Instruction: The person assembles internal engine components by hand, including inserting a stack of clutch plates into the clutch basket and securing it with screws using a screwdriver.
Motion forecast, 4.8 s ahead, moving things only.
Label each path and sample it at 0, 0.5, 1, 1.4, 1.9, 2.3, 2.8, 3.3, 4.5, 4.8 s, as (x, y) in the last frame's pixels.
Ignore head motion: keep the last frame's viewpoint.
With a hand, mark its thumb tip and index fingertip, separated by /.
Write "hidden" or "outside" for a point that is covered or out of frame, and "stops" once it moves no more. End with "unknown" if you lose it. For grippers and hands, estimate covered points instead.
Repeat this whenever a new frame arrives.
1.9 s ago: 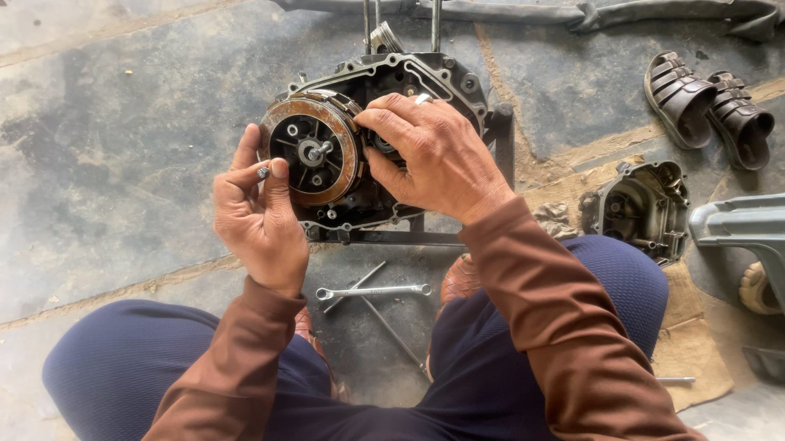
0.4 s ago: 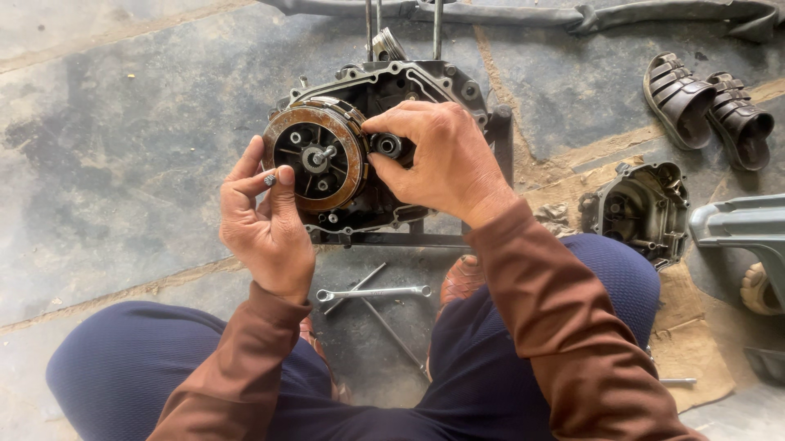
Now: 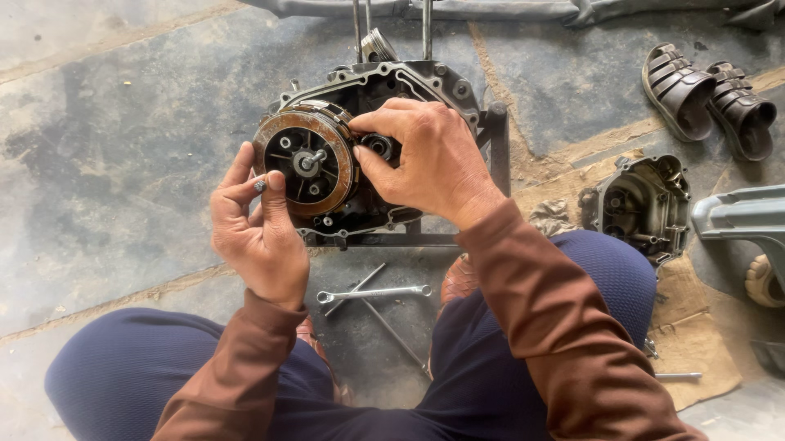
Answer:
small dark-headed bolt: (260, 185) (257, 185) (256, 175) (260, 174) (259, 167) (258, 168) (254, 162) (255, 166) stops
left hand: (277, 176)/(266, 173) (272, 178)/(262, 174) (272, 167)/(260, 168) (275, 165)/(265, 168) (276, 160)/(263, 163) (276, 162)/(264, 163) (272, 153)/(261, 156) (274, 155)/(262, 161) stops
right hand: (363, 149)/(360, 126) (365, 158)/(348, 121) (362, 175)/(347, 134) (363, 173)/(349, 132) (362, 181)/(359, 142) (361, 182)/(359, 150) (362, 179)/(363, 159) (366, 174)/(362, 153) (366, 180)/(357, 141) (361, 175)/(357, 144)

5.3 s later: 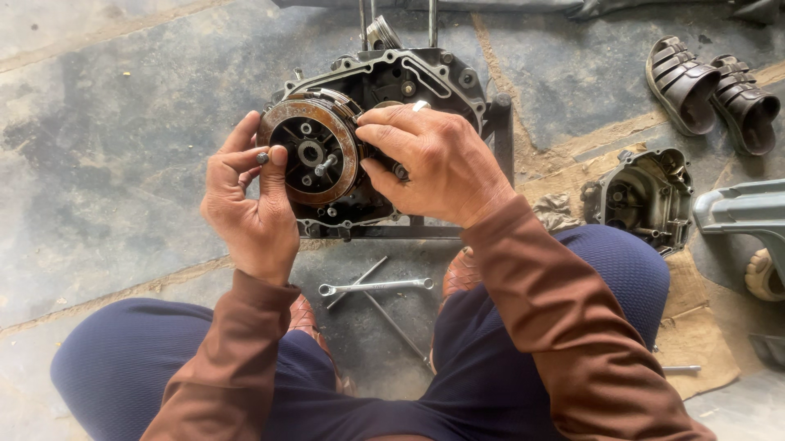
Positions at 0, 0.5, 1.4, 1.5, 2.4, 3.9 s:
round clutch plate stack with black hub: (310, 152) (310, 152) (311, 146) (310, 145) (302, 134) (331, 158)
small dark-headed bolt: (263, 158) (262, 158) (264, 152) (257, 148) (249, 137) (287, 160)
silver hex bolt: (329, 162) (329, 162) (321, 163) (317, 160) (311, 147) (347, 169)
left hand: (280, 149)/(267, 152) (279, 147)/(266, 154) (283, 142)/(267, 146) (276, 141)/(261, 144) (265, 129)/(252, 136) (302, 155)/(294, 159)
right hand: (364, 157)/(362, 133) (336, 191)/(342, 140) (326, 172)/(327, 158) (323, 170)/(328, 153) (318, 151)/(322, 132) (365, 194)/(382, 177)

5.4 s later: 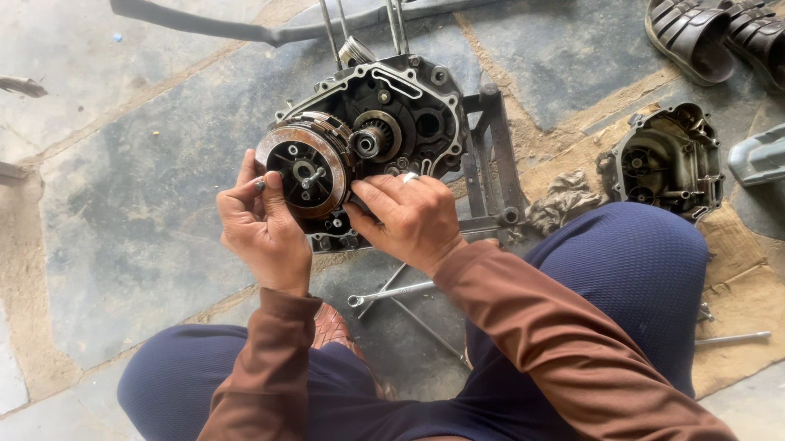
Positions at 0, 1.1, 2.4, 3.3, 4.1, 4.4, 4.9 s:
right hand: (346, 207)/(356, 185) (354, 201)/(359, 181) (337, 222)/(356, 149) (340, 217)/(348, 155) (344, 215)/(339, 134) (341, 217)/(332, 128) (341, 216)/(342, 123)

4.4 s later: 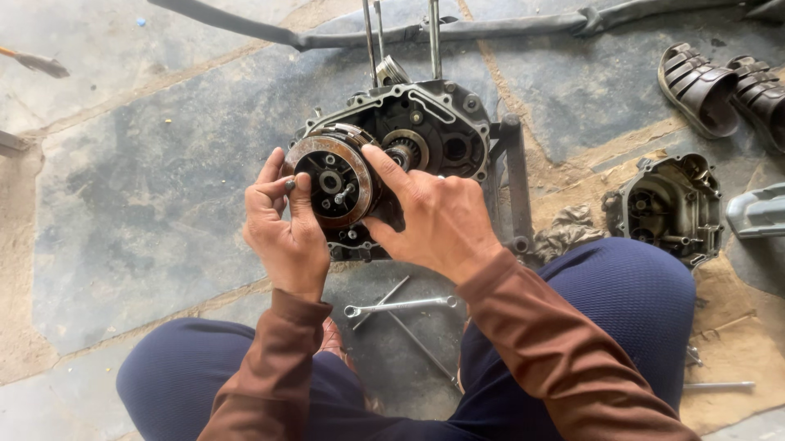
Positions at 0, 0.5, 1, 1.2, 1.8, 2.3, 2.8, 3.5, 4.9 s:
silver hex bolt: (346, 191) (346, 191) (346, 191) (346, 191) (346, 191) (346, 191) (346, 191) (346, 191) (348, 211)
right hand: (366, 226)/(370, 139) (366, 225)/(381, 136) (365, 231)/(372, 163) (362, 234)/(377, 184) (353, 235)/(383, 197) (364, 235)/(389, 191) (381, 219)/(384, 189) (354, 217)/(373, 186) (349, 214)/(356, 202)

